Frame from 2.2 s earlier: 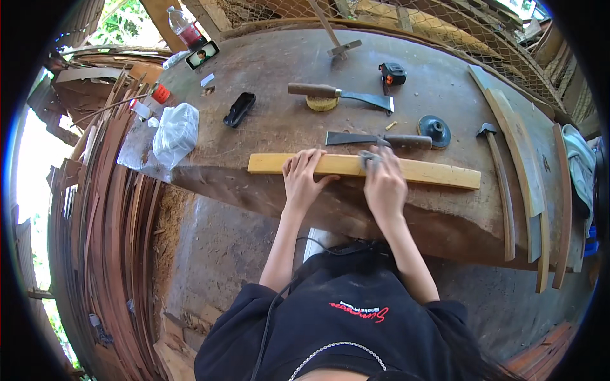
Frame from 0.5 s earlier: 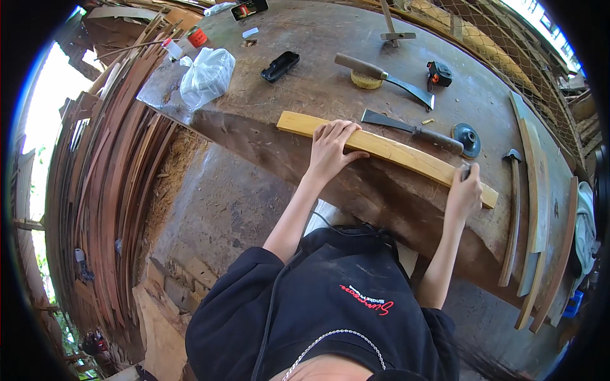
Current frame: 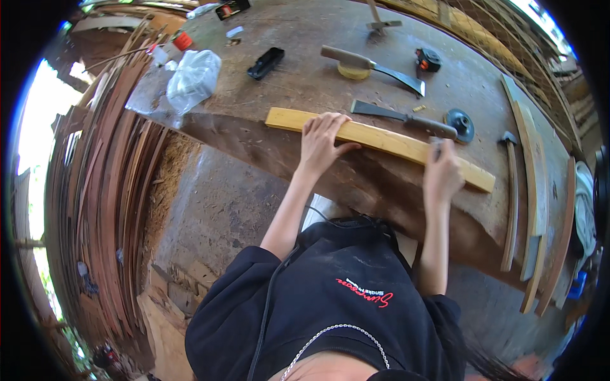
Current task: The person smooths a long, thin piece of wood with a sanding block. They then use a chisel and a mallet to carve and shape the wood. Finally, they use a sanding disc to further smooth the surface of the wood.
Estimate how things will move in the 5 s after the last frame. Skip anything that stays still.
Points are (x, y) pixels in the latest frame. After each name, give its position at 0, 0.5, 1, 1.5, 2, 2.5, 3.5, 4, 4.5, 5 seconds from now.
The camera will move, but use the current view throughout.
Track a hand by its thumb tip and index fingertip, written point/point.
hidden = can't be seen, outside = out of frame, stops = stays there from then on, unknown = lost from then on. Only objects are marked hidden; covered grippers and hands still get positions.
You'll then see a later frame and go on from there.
crumpled gray sandpaper: (437, 149) (510, 147) (490, 148) stops
wide chisel with dark wooden handle: (405, 118) (405, 118) (408, 119) (399, 129) (378, 147) (443, 169) (444, 163) (418, 148) (387, 131) (353, 120)
wide chisel with brown wooden handle and metal ferrule: (376, 67) (376, 67) (376, 67) (376, 67) (377, 69) (521, 111) (513, 237) (512, 257) (486, 253) (435, 199)
left hand: (358, 145)/(346, 118) (356, 143)/(346, 116) (359, 142)/(348, 112) (412, 147)/(419, 124) (387, 167)/(391, 141) (443, 185)/(466, 170) (453, 179)/(459, 160) (429, 162)/(433, 142) (399, 143)/(400, 123) (369, 130)/(367, 111)
right hand: (434, 145)/(442, 148) (504, 141)/(520, 141) (433, 135)/(439, 121) (448, 132)/(445, 119) (388, 80)/(395, 71) (503, 133)/(501, 134) (502, 247)/(487, 250) (498, 255)/(482, 249) (474, 245)/(461, 233) (426, 207)/(413, 206)

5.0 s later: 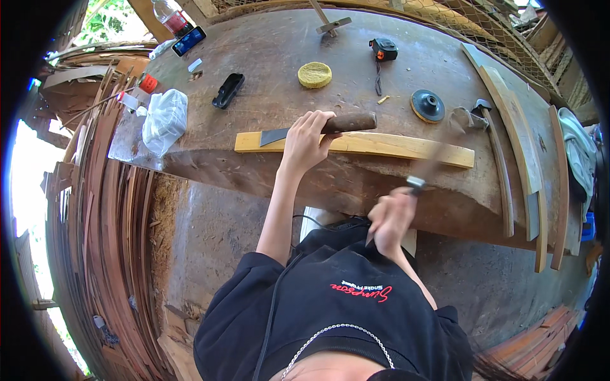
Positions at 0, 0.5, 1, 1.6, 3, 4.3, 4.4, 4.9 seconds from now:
wide chisel with dark wooden handle: (319, 128) (294, 115) (472, 182) (482, 178) (393, 141) (309, 118) (302, 117) (293, 112)
wide chisel with brown wooden handle and metal ferrule: (414, 186) (357, 167) (528, 232) (555, 282) (457, 198) (377, 166) (394, 165) (409, 162)
left hand: (338, 133)/(331, 116) (313, 120)/(304, 103) (478, 192)/(487, 180) (492, 190)/(492, 179) (412, 150)/(406, 138) (329, 119)/(322, 114) (323, 117)/(316, 112) (316, 111)/(308, 108)
right hand: (409, 195)/(396, 197) (364, 181)/(360, 195) (512, 234)/(502, 238) (547, 279)/(535, 274) (459, 212)/(445, 213) (383, 180)/(376, 188) (392, 176)/(384, 186) (401, 173)/(392, 183)

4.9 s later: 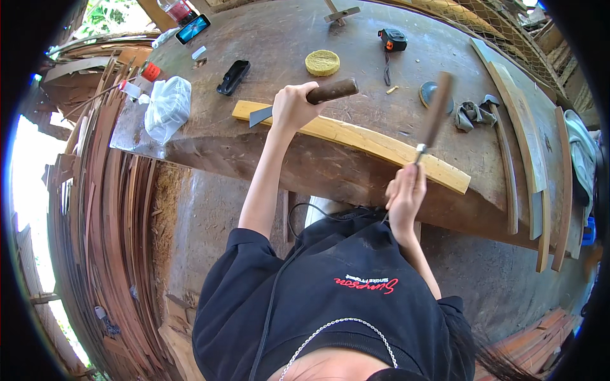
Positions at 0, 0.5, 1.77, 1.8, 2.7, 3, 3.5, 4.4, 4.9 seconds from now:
wide chisel with dark wooden handle: (301, 99) (292, 93) (398, 146) (397, 147) (347, 121) (315, 107) (291, 99) (268, 93) (271, 88)
wide chisel with brown wooden handle and metal ferrule: (419, 153) (434, 158) (474, 230) (482, 238) (482, 238) (444, 188) (429, 166) (406, 154) (413, 168)
left hand: (325, 99)/(316, 96) (319, 93)/(312, 87) (418, 162)/(416, 152) (416, 163)/(414, 151) (371, 132)/(364, 123) (341, 115)/(335, 107) (314, 104)/(308, 98) (292, 95)/(283, 93) (299, 92)/(296, 86)
right hand: (410, 165)/(400, 174) (423, 168)/(413, 177) (458, 232)/(448, 229) (468, 238)/(457, 233) (462, 230)/(452, 222) (429, 191)/(422, 196) (409, 170)/(401, 174) (381, 161)/(376, 167) (394, 172)/(392, 178)

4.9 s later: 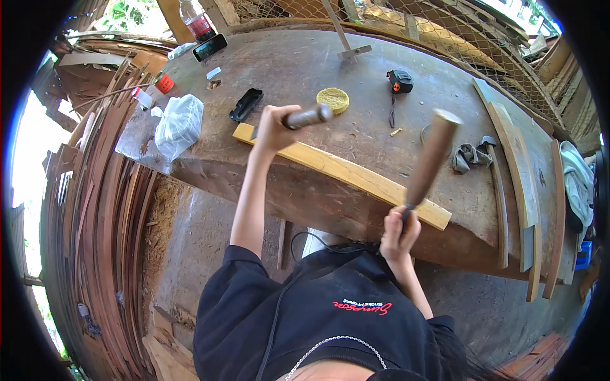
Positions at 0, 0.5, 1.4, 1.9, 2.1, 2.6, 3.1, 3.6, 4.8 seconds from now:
wide chisel with dark wooden handle: (281, 122) (421, 226) (364, 177) (323, 155) (321, 152) (295, 135) (280, 129) (273, 130) (287, 154)
wide chisel with brown wooden handle and metal ferrule: (409, 208) (510, 284) (429, 246) (431, 246) (429, 261) (374, 205) (346, 194) (353, 179) (435, 188)
left hand: (307, 128)/(304, 123) (431, 249)/(430, 236) (377, 190)/(378, 179) (345, 166)/(339, 158) (340, 164)/(334, 154) (315, 143)/(310, 137) (303, 135)/(295, 130) (295, 135)/(289, 129) (321, 162)/(312, 143)
right hand: (391, 211)/(389, 217) (501, 280)/(489, 274) (420, 252)/(415, 255) (413, 244)/(412, 241) (408, 245)/(399, 243) (359, 222)/(362, 223) (342, 203)/(346, 207) (345, 187)/(349, 190) (426, 196)/(419, 202)

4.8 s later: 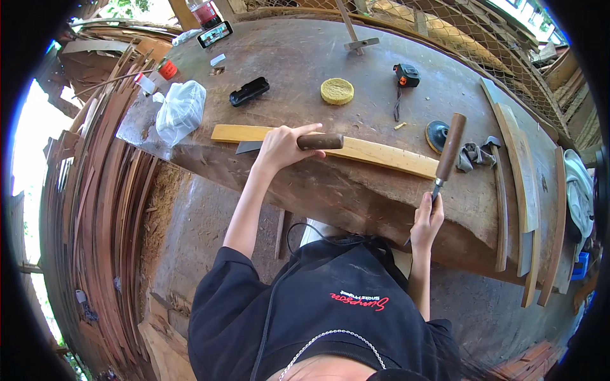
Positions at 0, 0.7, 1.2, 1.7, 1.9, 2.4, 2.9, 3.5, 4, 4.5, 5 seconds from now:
wide chisel with dark wooden handle: (291, 143) (466, 186) (450, 174) (424, 156) (421, 157) (396, 144) (350, 135) (318, 125) (294, 121) (282, 117) (362, 172)
wide chisel with brown wooden handle and metal ferrule: (437, 186) (530, 258) (505, 251) (494, 250) (476, 244) (450, 214) (447, 205) (482, 210) (442, 202) (378, 171) (456, 191)
left hand: (324, 152)/(316, 132) (477, 199)/(474, 194) (464, 186)/(462, 178) (443, 165)/(438, 157) (438, 165)/(433, 157) (419, 152)/(411, 146) (375, 140)/(368, 133) (337, 129)/(330, 124) (316, 125)/(309, 120) (302, 117)/(298, 115) (370, 182)/(375, 174)
right hand: (428, 193)/(421, 199) (522, 257)/(508, 263) (499, 255)/(486, 263) (487, 251)/(472, 258) (463, 240)/(448, 244) (448, 223)/(436, 231) (437, 214)/(427, 222) (458, 203)/(439, 206) (420, 194)/(402, 195) (352, 175)/(350, 182) (442, 198)/(432, 204)

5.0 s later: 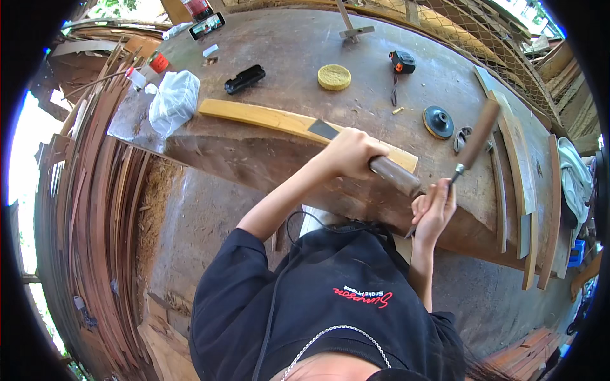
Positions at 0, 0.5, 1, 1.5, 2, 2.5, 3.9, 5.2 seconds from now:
wide chisel with dark wooden handle: (362, 156) (342, 141) (310, 122) (277, 103) (256, 99) (239, 94) (424, 185) (405, 147)
wide chisel with brown wooden handle and metal ferrule: (457, 172) (435, 223) (375, 187) (357, 157) (346, 150) (333, 143) (509, 220) (454, 222)
left hand: (371, 166)/(376, 158) (355, 152)/(354, 143) (327, 128)/(321, 122) (295, 109)/(289, 105) (274, 103)/(267, 100) (260, 97)/(253, 95) (429, 203)/(434, 191) (421, 161)/(415, 152)
right hand: (444, 179)/(434, 186) (412, 219)/(407, 215) (373, 198)/(374, 203) (352, 166)/(353, 172) (335, 159)/(339, 162) (321, 148)/(326, 153) (498, 217)/(484, 218) (447, 226)/(438, 226)

